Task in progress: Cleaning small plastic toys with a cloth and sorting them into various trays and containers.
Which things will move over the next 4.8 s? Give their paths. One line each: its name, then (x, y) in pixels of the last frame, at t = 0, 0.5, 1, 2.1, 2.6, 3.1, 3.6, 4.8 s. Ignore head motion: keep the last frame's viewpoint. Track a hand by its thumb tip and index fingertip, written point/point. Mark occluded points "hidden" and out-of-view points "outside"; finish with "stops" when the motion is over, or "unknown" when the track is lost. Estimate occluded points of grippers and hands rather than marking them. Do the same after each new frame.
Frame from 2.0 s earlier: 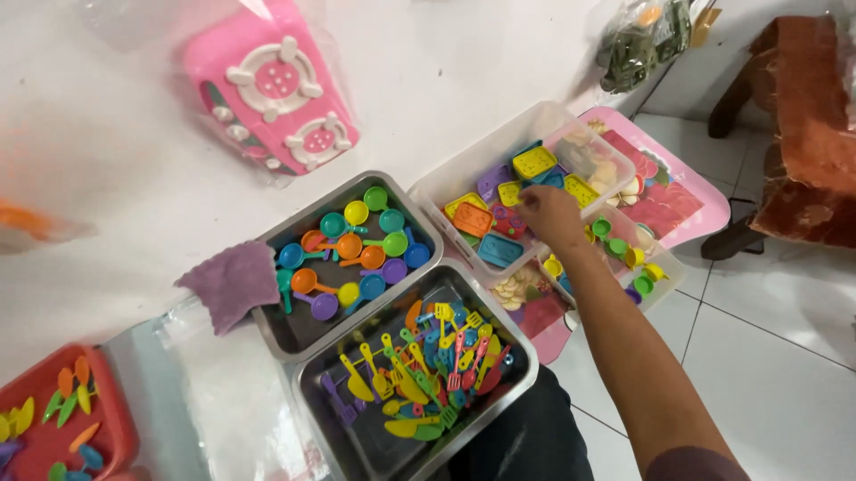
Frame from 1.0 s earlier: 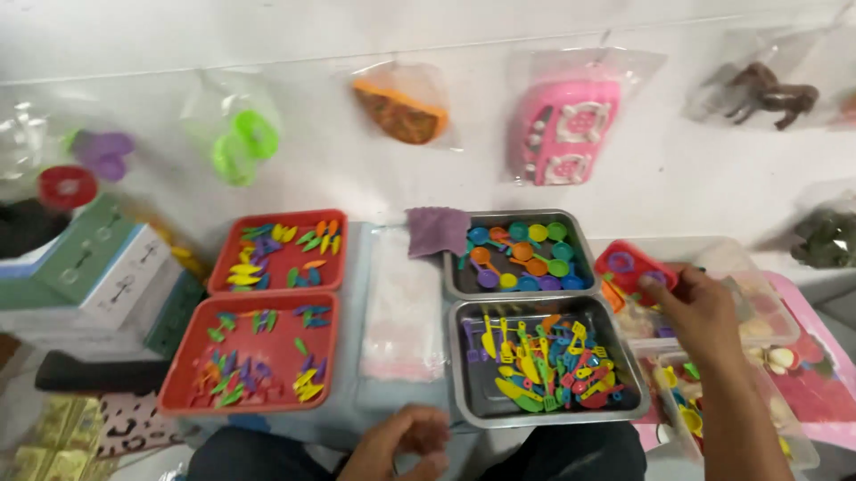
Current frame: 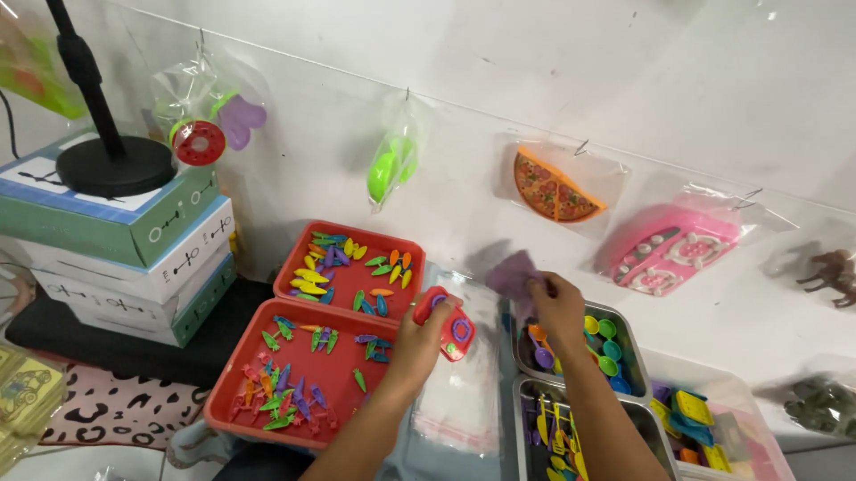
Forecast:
red toy stove with purple burners: (447, 322) (479, 355) (489, 357) (498, 404) (505, 390) (499, 387) (518, 375) (506, 347)
purple cleaning cloth: (512, 279) (492, 359) (473, 398) (469, 410) (529, 422) (534, 418) (511, 416) (479, 393)
left hand: (454, 304)/(457, 295) (451, 324)/(492, 312) (467, 321)/(512, 318) (501, 340)/(503, 340) unknown
right hand: (530, 289)/(528, 282) (499, 386)/(495, 358) (509, 398)/(502, 375) (501, 398)/(509, 360) (531, 394)/(533, 369) (525, 394)/(523, 365) (538, 376)/(536, 355) (518, 389)/(516, 361)

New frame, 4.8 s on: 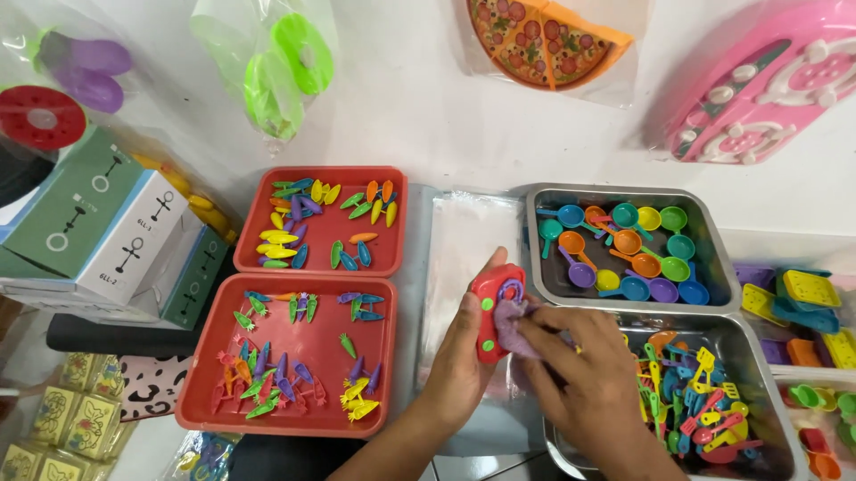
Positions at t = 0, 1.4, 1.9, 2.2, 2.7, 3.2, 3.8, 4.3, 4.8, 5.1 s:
red toy stove with purple burners: (498, 311) (479, 301) (471, 301) (481, 319) (507, 339) (499, 317) (466, 314) (480, 329) (500, 332) (502, 337)
purple cleaning cloth: (516, 329) (483, 357) (504, 361) (526, 346) (551, 322) (506, 352) (486, 364) (511, 335) (565, 333) (533, 329)
left hand: (469, 297)/(505, 251) (406, 288)/(480, 246) (415, 277)/(463, 245) (435, 285)/(486, 259) (479, 301)/(519, 284) (462, 301)/(510, 277) (414, 290)/(460, 262) (431, 295)/(482, 271) (471, 305)/(512, 276) (485, 312)/(528, 283)
right hand: (522, 367)/(512, 332) (493, 386)/(474, 364) (515, 380)/(505, 354) (536, 371)/(531, 339) (549, 351)/(541, 314) (517, 378)/(503, 342) (498, 396)/(481, 367) (521, 367)/(507, 331) (583, 329)/(588, 296) (541, 346)/(540, 317)

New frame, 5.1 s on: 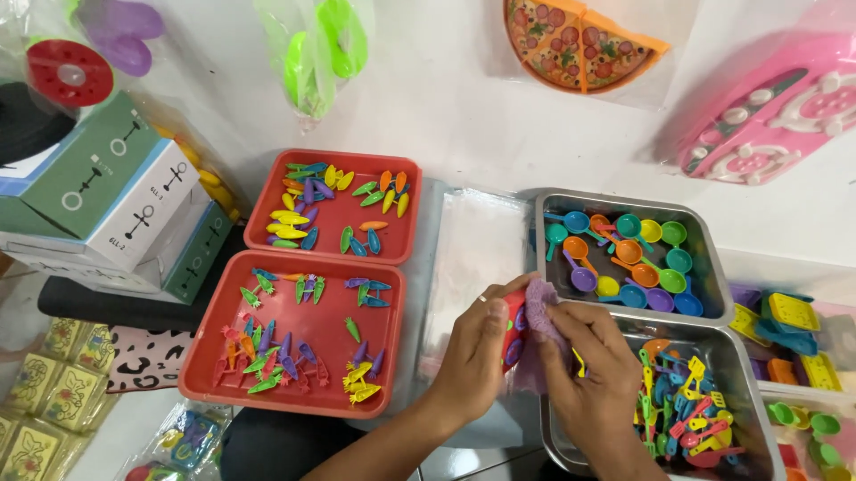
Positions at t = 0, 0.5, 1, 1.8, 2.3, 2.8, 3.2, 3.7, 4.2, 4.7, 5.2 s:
red toy stove with purple burners: (514, 330) (511, 333) (509, 337) (507, 343) (502, 311) (485, 315) (466, 317) (491, 327) (497, 334) (522, 325) (528, 337)
purple cleaning cloth: (539, 327) (533, 325) (521, 328) (541, 342) (507, 335) (495, 351) (507, 343) (517, 338) (533, 343) (568, 352) (583, 362)
left hand: (502, 304)/(541, 281) (499, 316)/(540, 308) (513, 328)/(545, 329) (489, 301)/(512, 345) (460, 295)/(529, 283) (432, 284)/(502, 266) (405, 274)/(479, 249) (439, 291)/(513, 269) (448, 295)/(520, 267) (534, 339)/(533, 326) (527, 357)/(521, 331)
right hand: (546, 344)/(547, 316) (539, 354)/(534, 325) (535, 362)/(524, 331) (548, 340)/(548, 320) (499, 378)/(492, 353) (500, 384)/(488, 359) (520, 373)/(507, 342) (515, 367)/(504, 342) (536, 362)/(531, 332) (539, 355)/(550, 320) (548, 372)/(564, 331)

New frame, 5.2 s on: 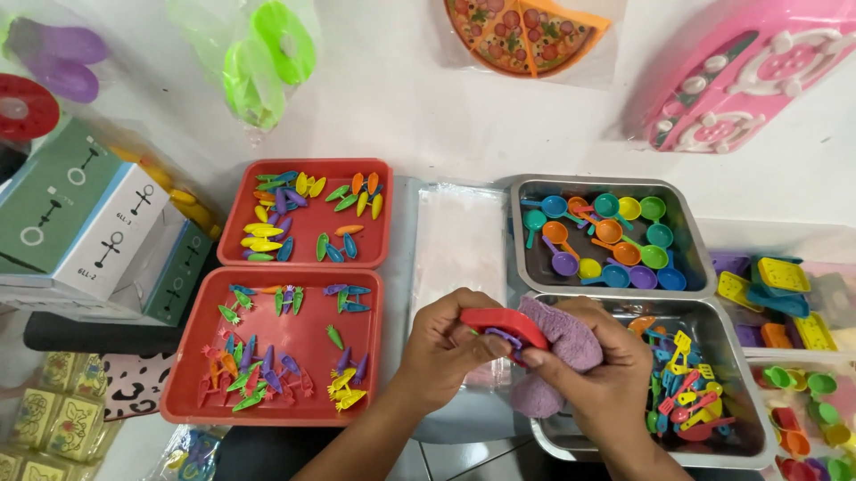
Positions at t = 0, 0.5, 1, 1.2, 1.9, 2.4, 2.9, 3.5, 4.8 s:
red toy stove with purple burners: (504, 327) (512, 330) (512, 326) (505, 324) (497, 314) (502, 312) (499, 316) (504, 309) (494, 298)
purple cleaning cloth: (562, 347) (565, 346) (566, 344) (560, 343) (522, 302) (533, 306) (529, 303) (552, 325) (544, 331)
left hand: (502, 349)/(496, 322) (510, 352)/(507, 321) (522, 348)/(512, 328) (515, 343)/(506, 322) (506, 323)/(520, 297) (509, 320)/(520, 294) (512, 329)/(520, 303) (500, 322)/(510, 293) (496, 321)/(483, 268)
right hand: (528, 361)/(541, 318) (534, 354)/(550, 318) (538, 347)/(559, 312) (533, 339)/(546, 310) (522, 322)/(522, 285) (529, 321)/(533, 289) (532, 326)/(530, 298) (569, 307)/(558, 288) (531, 319)/(549, 280)

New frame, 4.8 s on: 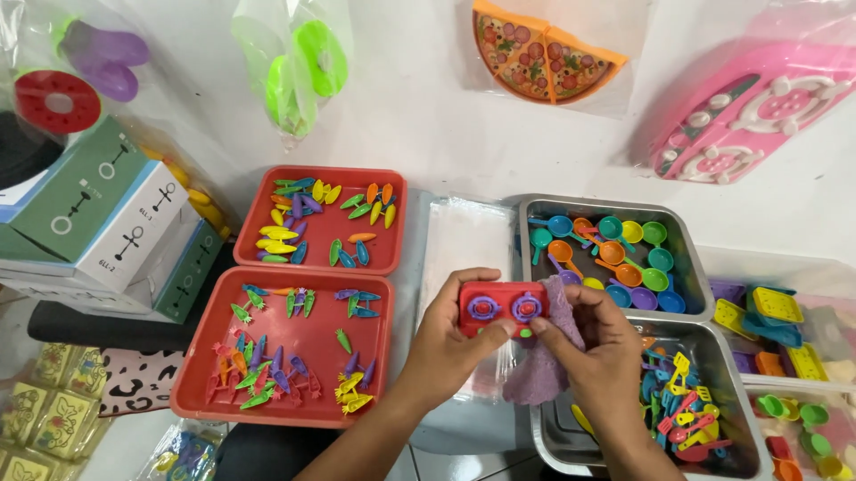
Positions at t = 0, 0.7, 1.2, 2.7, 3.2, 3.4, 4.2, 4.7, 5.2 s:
red toy stove with purple burners: (503, 309) (527, 314) (481, 297) (505, 320) (504, 326) (513, 339) (505, 317) (502, 308) (498, 308)
purple cleaning cloth: (550, 342) (553, 349) (572, 328) (529, 319) (540, 342) (541, 315) (526, 314) (509, 338) (510, 325)
left hand: (506, 330)/(494, 279) (532, 348)/(536, 282) (451, 283)/(494, 274) (476, 308)/(516, 328) (476, 308)/(512, 329) (501, 318)/(532, 317) (480, 306)/(505, 311) (467, 296)/(510, 308) (461, 292)/(508, 298)
right hand: (537, 330)/(556, 294) (548, 327)/(557, 292) (597, 298)/(583, 282) (514, 358)/(497, 327) (538, 342)/(534, 314) (530, 344)/(522, 316) (516, 354)/(500, 331) (503, 373)/(491, 350) (508, 361)/(494, 338)

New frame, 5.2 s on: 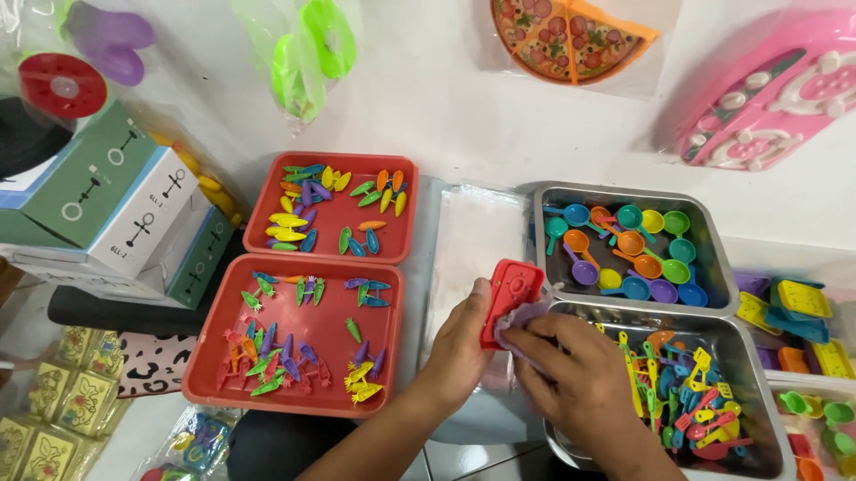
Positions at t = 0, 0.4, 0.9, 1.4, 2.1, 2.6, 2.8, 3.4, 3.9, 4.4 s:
red toy stove with purple burners: (511, 302) (497, 294) (501, 296) (506, 296) (519, 314) (526, 315) (525, 289) (478, 306) stops
purple cleaning cloth: (523, 321) (538, 383) (511, 325) (521, 326) (542, 322) (553, 343) (539, 358) (558, 342) (543, 349) (532, 338)
left hand: (472, 285)/(522, 291) (456, 278)/(516, 272) (463, 280)/(521, 280) (466, 284)/(508, 296) (490, 295)/(534, 311) (507, 302)/(543, 291) (507, 300)/(529, 269) (549, 346)/(533, 265) (526, 337)/(517, 322) (537, 343)/(529, 327)
right hand: (520, 358)/(506, 334) (531, 345)/(514, 319) (519, 357)/(504, 336) (527, 344)/(513, 319) (542, 340)/(532, 308) (561, 328)/(552, 296) (553, 336)/(535, 305) (580, 325)/(567, 301) (577, 313)/(577, 308) (559, 337)/(559, 291)

